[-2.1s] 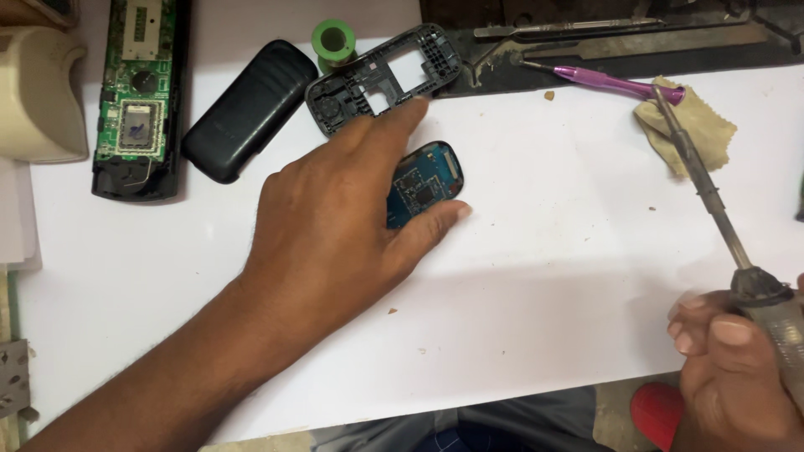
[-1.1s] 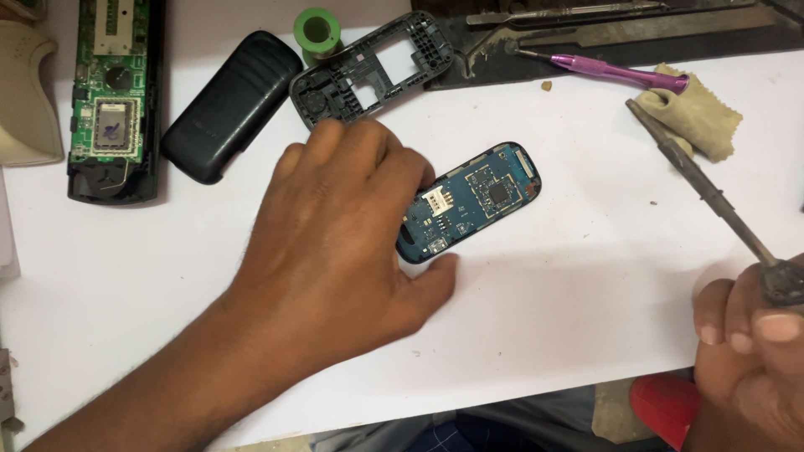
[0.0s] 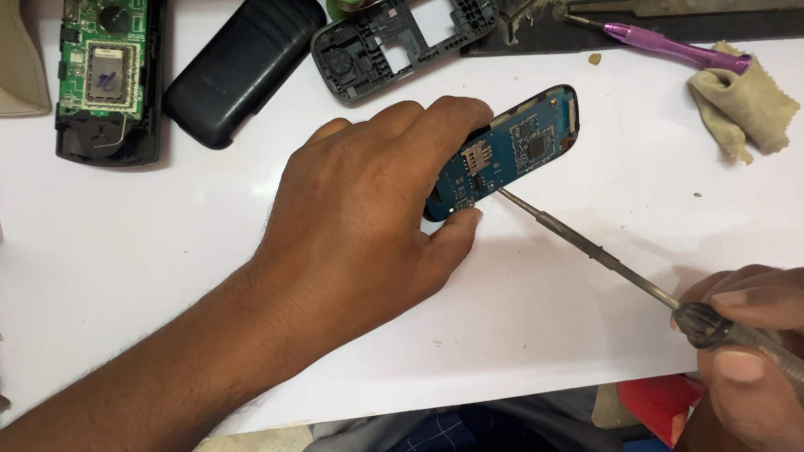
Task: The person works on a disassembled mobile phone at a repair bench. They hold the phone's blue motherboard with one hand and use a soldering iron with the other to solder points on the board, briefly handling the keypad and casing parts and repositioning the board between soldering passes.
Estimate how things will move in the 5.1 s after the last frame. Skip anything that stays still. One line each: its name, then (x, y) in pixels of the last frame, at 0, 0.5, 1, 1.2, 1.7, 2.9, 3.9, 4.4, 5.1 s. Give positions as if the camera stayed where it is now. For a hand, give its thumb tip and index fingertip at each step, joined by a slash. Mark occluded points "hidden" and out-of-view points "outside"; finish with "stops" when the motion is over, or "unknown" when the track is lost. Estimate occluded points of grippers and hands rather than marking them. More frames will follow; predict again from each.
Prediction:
soldering iron: (697, 321) (688, 314) stops
right hand: (721, 342)/(730, 296) (715, 339)/(728, 290) (712, 334)/(720, 286) (708, 334)/(716, 288) (711, 331)/(716, 287) (706, 334)/(715, 290) (718, 329)/(721, 290) (714, 331)/(717, 291) (710, 328)/(718, 289)

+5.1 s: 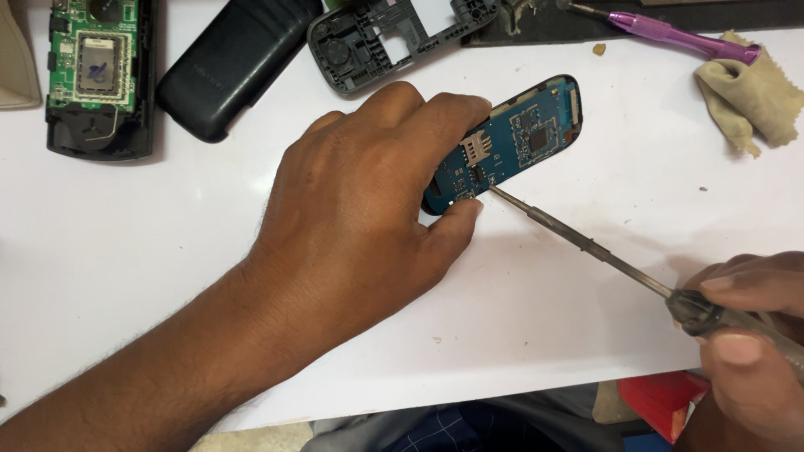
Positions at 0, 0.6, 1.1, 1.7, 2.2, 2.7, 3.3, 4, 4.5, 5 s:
blue phone motherboard: (502, 143) (501, 142) (501, 142) (503, 132) (509, 74) (497, 88) (491, 89) stops
soldering iron: (688, 309) (689, 306) (716, 303) outside (743, 182) (720, 184) (714, 183) (712, 185) (704, 187) (712, 187)
left hand: (459, 207)/(473, 121) (457, 210)/(472, 119) (457, 206)/(469, 119) (456, 194)/(446, 82) (477, 146)/(457, 40) (460, 158)/(443, 82) (454, 159)/(437, 81) (452, 159)/(435, 84) stops
right hand: (712, 322)/(720, 283) (715, 316)/(722, 284) (726, 306)/(741, 274) (771, 108)/(783, 105) outside/(770, 163) (768, 178)/(740, 163) (756, 176)/(733, 166) (754, 177)/(733, 170) (754, 182)/(732, 165) (751, 176)/(727, 166)

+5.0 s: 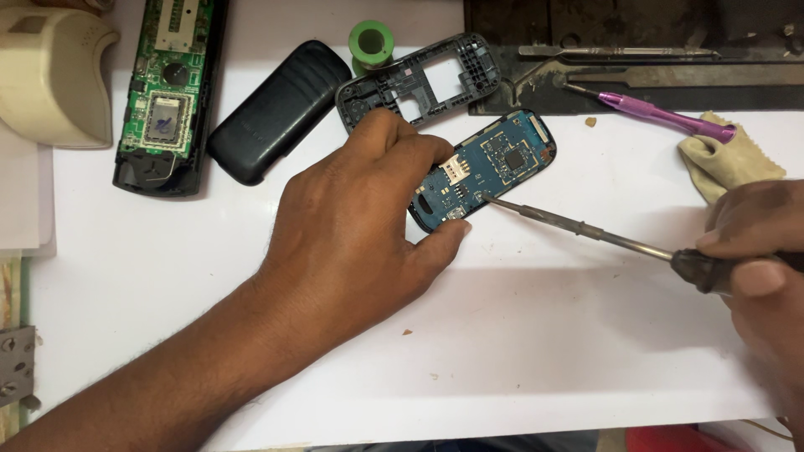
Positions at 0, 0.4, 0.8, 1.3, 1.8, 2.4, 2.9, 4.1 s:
blue phone motherboard: (482, 171) (481, 171) (480, 171) (479, 171) (477, 171) (477, 171) (473, 175) (487, 197)
soldering iron: (692, 266) (689, 266) (684, 266) (686, 263) (678, 263) (678, 262) (738, 200) outside
left hand: (450, 228)/(434, 163) (448, 228)/(435, 164) (445, 228)/(433, 162) (444, 228)/(432, 162) (444, 228)/(432, 161) (443, 228)/(430, 162) (448, 211)/(415, 137) (381, 164)/(371, 153)
right hand: (725, 262)/(707, 246) (729, 268)/(715, 260) (722, 271)/(712, 251) (718, 260)/(704, 246) (726, 267)/(709, 255) (724, 253)/(711, 249) (788, 193)/(754, 194) outside

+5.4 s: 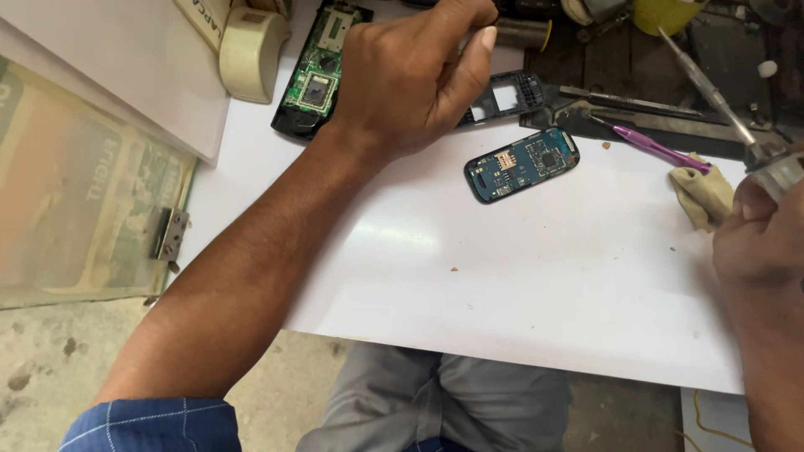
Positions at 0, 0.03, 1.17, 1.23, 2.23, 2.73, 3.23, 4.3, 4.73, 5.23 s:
blue phone motherboard: (521, 164) (521, 164) (521, 164) (521, 164) (540, 151) (560, 158) (551, 149) (531, 133) stops
soldering iron: (763, 154) (763, 153) (732, 164) (733, 155) (729, 141) (718, 150) (728, 142) (712, 178) (697, 186) (670, 190)
left hand: (477, 34)/(487, 19) (476, 31)/(487, 15) (492, 41)/(512, 4) (488, 45)/(507, 9) (538, 183)/(532, 148) (525, 168)/(567, 94) (530, 164)/(552, 94) (515, 142)/(528, 59) stops
right hand: outside/(776, 155) outside/(777, 152) outside/(779, 148) outside/(773, 141) (705, 164)/(745, 134) (735, 163)/(745, 143) (709, 157)/(737, 121) (743, 178)/(710, 169) (714, 183)/(703, 172) (675, 183)/(669, 177)

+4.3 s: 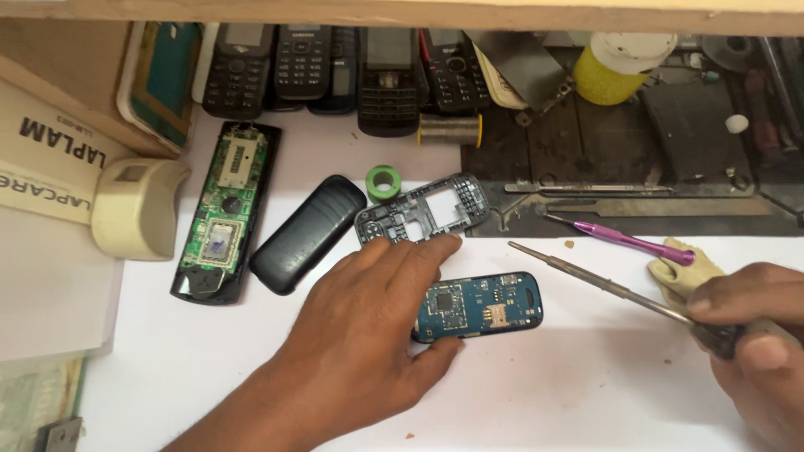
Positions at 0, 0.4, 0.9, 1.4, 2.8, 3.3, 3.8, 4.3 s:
blue phone motherboard: (474, 306) (468, 308) (472, 310) (469, 304) (467, 302) (469, 318) (477, 326) (471, 336)
soldering iron: (716, 336) (699, 347) (665, 351) (669, 344) (660, 341) (668, 350) (674, 354) (666, 357)
right hand: (760, 351)/(711, 317) (721, 351)/(703, 324) (670, 343)/(660, 330) (680, 338)/(694, 329) (668, 331)/(687, 324) (681, 348)/(688, 338) (688, 352)/(697, 343) (679, 352)/(690, 343)

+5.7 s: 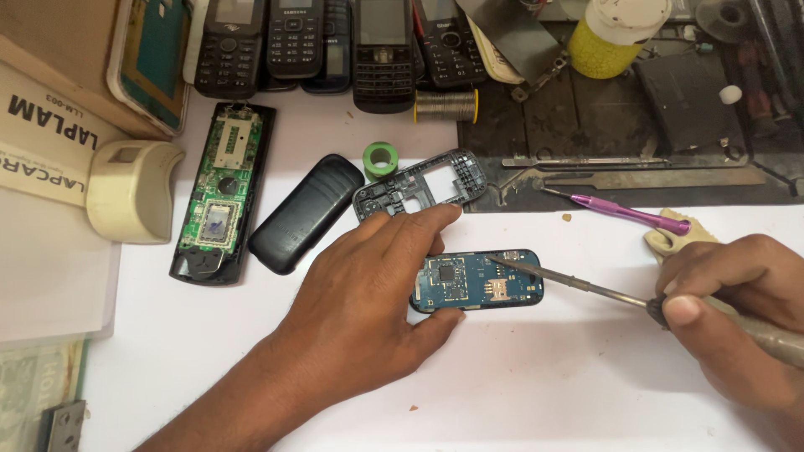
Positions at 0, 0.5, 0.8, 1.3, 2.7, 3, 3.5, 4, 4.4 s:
blue phone motherboard: (474, 279) (474, 280) (474, 280) (474, 280) (475, 295) (468, 306) (460, 290) stops
soldering iron: (661, 309) (661, 310) (663, 310) (665, 309) (679, 315) (685, 314) (674, 337) (657, 357) (656, 357)
left hand: (450, 317)/(449, 213) (450, 317)/(450, 212) (451, 315)/(451, 211) (450, 314)/(450, 212) (450, 283)/(430, 211) (493, 388)/(471, 221) (453, 364)/(475, 225) (453, 347)/(470, 213) (449, 349)/(469, 215)
right hand: (678, 304)/(688, 301) (674, 304)/(687, 296) (676, 307)/(685, 301) (680, 306)/(689, 300) (698, 304)/(704, 301) (707, 305)/(709, 300) (702, 336)/(700, 314) (670, 357)/(681, 329) (670, 355)/(678, 328)

